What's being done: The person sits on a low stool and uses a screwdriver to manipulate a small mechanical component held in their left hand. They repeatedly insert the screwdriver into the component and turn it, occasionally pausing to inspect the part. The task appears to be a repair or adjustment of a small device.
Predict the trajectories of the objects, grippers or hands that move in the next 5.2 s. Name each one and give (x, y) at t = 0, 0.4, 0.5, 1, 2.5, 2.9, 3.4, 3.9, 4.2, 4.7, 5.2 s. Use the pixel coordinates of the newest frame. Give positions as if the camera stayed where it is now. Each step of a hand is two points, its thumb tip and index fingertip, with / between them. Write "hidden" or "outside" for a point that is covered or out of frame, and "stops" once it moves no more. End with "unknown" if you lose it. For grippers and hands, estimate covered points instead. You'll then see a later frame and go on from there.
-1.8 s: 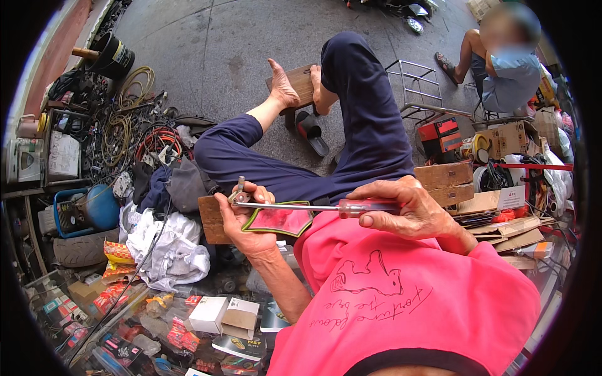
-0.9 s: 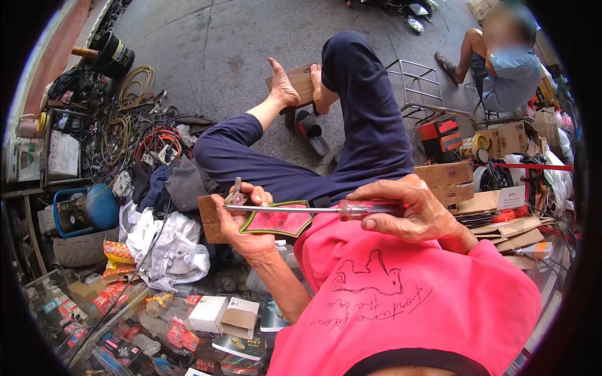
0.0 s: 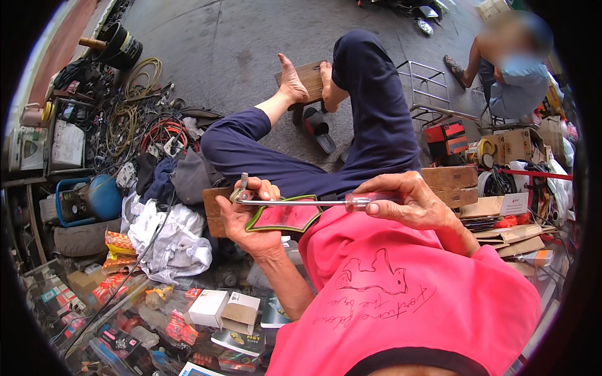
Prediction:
red-handled screwdriver: (325, 203) (327, 204) (328, 206) (328, 208) (333, 210) (344, 192) (351, 179) (340, 193) (338, 192) (347, 190) (343, 196)
green-framed mirror with metal mount: (282, 216) (284, 216) (284, 217) (282, 218) (272, 215) (289, 206) (285, 201) (280, 214) (281, 215) (277, 217) (274, 218)
left hand: (217, 199)/(253, 182) (241, 213)/(255, 185) (242, 216)/(255, 187) (243, 219)/(254, 190) (221, 200)/(249, 179) (247, 182)/(268, 167) (240, 176)/(263, 168) (232, 180)/(258, 177) (232, 181)/(259, 177) (248, 183)/(265, 183) (245, 185)/(261, 185)
right hand: (369, 211)/(358, 196) (374, 207)/(360, 198) (376, 208)/(360, 198) (378, 211)/(363, 201) (379, 230)/(370, 201) (381, 209)/(376, 187) (387, 198)/(386, 179) (375, 211)/(373, 188) (373, 209)/(371, 187) (382, 210)/(381, 181) (377, 212)/(369, 193)

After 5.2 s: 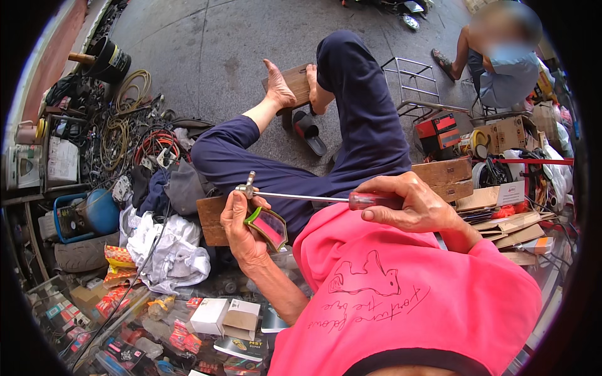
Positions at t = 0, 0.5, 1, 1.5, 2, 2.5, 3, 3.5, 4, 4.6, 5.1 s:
red-handled screwdriver: (331, 199) (328, 204) (336, 193) (337, 187) (335, 195) (331, 195) (332, 194) (334, 195) (332, 191) (333, 194) (332, 202)
green-framed mirror with metal mount: (265, 225) (265, 227) (272, 224) (277, 225) (274, 230) (274, 239) (276, 237) stops
left hand: (235, 193)/(252, 193) (230, 196)/(249, 193) (239, 186)/(257, 188) (240, 186)/(260, 186) (228, 190)/(256, 188) (219, 196)/(254, 196) (221, 196)/(255, 196) (221, 192)/(257, 192) (222, 192)/(258, 191) (223, 194)/(258, 190) (246, 211)/(251, 198)
right hand: (366, 214)/(358, 195) (368, 220)/(359, 194) (375, 206)/(364, 179) (378, 198)/(369, 172) (376, 208)/(369, 186) (376, 207)/(371, 181) (382, 203)/(369, 175) (382, 206)/(369, 178) (379, 210)/(374, 178) (375, 209)/(367, 182) (377, 214)/(368, 189)

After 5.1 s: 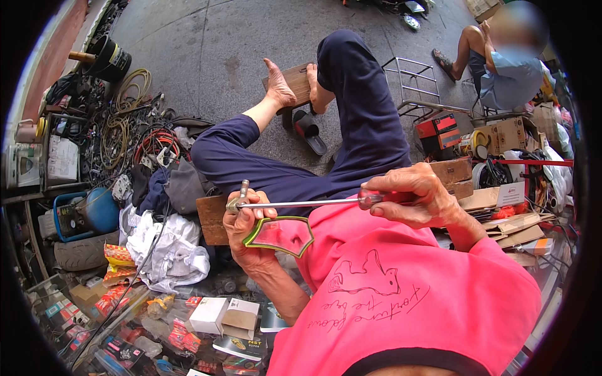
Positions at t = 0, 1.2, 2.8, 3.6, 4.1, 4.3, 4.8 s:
green-framed mirror with metal mount: (277, 233) (271, 236) (268, 236) (265, 245) (275, 238) stops
left hand: (245, 211)/(250, 198) (241, 215)/(253, 198) (244, 203)/(257, 200) (233, 211)/(248, 207) (243, 203)/(257, 202) (238, 206)/(255, 204) (219, 216)/(246, 202)
right hand: (377, 214)/(367, 189) (386, 225)/(374, 196) (379, 208)/(369, 204) (372, 215)/(365, 188) (374, 191)/(360, 195) (377, 203)/(362, 179) (377, 197)/(362, 192)

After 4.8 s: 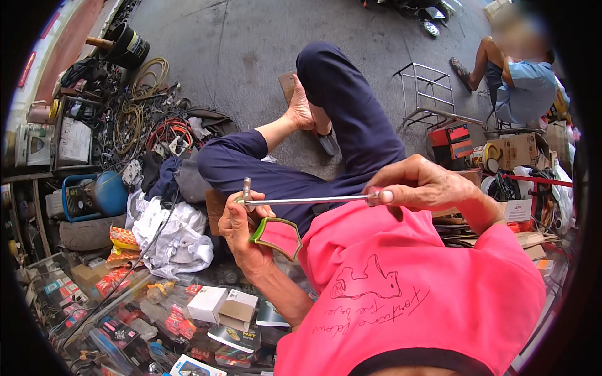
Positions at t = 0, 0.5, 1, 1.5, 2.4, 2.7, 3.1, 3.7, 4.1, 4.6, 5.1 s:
red-handled screwdriver: (329, 199) (325, 206) (331, 195) (338, 159) (325, 139) (334, 141) (333, 144) (335, 154) (338, 149) (338, 163) (333, 191)
green-framed mirror with metal mount: (276, 235) (270, 238) (270, 237) (281, 229) (286, 217) (288, 216) (285, 221) (285, 223) (287, 224) (283, 225) (272, 232)
left hand: (226, 207)/(253, 196) (221, 218)/(247, 202) (228, 202)/(253, 200) (225, 194)/(255, 182) (237, 188)/(251, 172) (243, 186)/(256, 170) (238, 186)/(254, 168) (241, 183)/(256, 171) (249, 182)/(264, 172) (245, 183)/(260, 175) (242, 188)/(261, 183)
right hand: (381, 201)/(368, 195) (376, 206)/(367, 204) (373, 200)/(370, 174) (395, 116)/(383, 114) (368, 114)/(366, 99) (380, 94)/(380, 111) (373, 120)/(377, 109) (374, 141)/(382, 122) (374, 141)/(381, 114) (376, 169)/(381, 141) (375, 199)/(374, 189)

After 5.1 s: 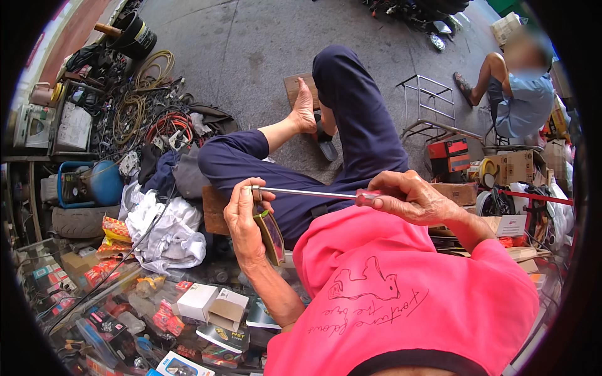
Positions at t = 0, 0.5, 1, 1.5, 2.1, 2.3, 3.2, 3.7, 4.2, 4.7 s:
red-handled screwdriver: (333, 195) (333, 193) (333, 195) (333, 194) (342, 176) (337, 201) (339, 198) (337, 199) (344, 185) (338, 175)
green-framed mirror with metal mount: (269, 232) (272, 232) (272, 231) (273, 230) (274, 231) (274, 234) (280, 232) (276, 231) (282, 227) (280, 225)
right hand: (374, 204)/(373, 195) (371, 204)/(367, 188) (367, 198)/(366, 206) (367, 210)/(365, 194) (377, 199)/(376, 180) (373, 216)/(369, 194) (373, 212)/(373, 199) (366, 209)/(365, 203) (374, 178)/(372, 158) (362, 175)/(368, 147)

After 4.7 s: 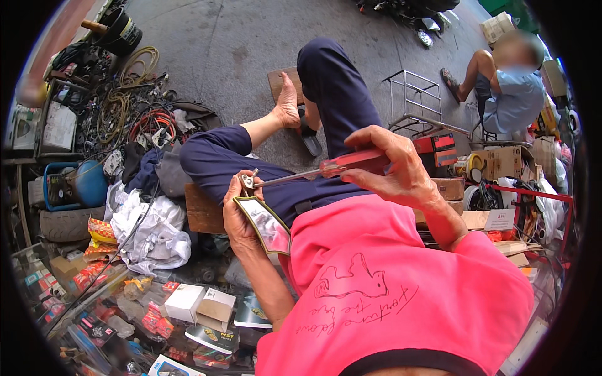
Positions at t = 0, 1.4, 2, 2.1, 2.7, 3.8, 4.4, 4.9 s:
red-handled screwdriver: (322, 171) (285, 146) (288, 147) (298, 139) (300, 136) (288, 146) (283, 144) (282, 144)
green-framed mirror with metal mount: (264, 223) (261, 205) (261, 205) (260, 204) (261, 204) (261, 205) stops
left hand: (233, 176)/(249, 173) (230, 162)/(243, 156) (232, 162)/(245, 156) (232, 162)/(245, 157) (231, 162)/(243, 156) (229, 162)/(243, 156) stops
right hand: (347, 171)/(353, 142) (296, 154)/(286, 122) (285, 151)/(293, 118) (286, 148)/(295, 115) (287, 150)/(293, 110) (294, 156)/(292, 126) (289, 158)/(295, 134) (283, 156)/(290, 132)

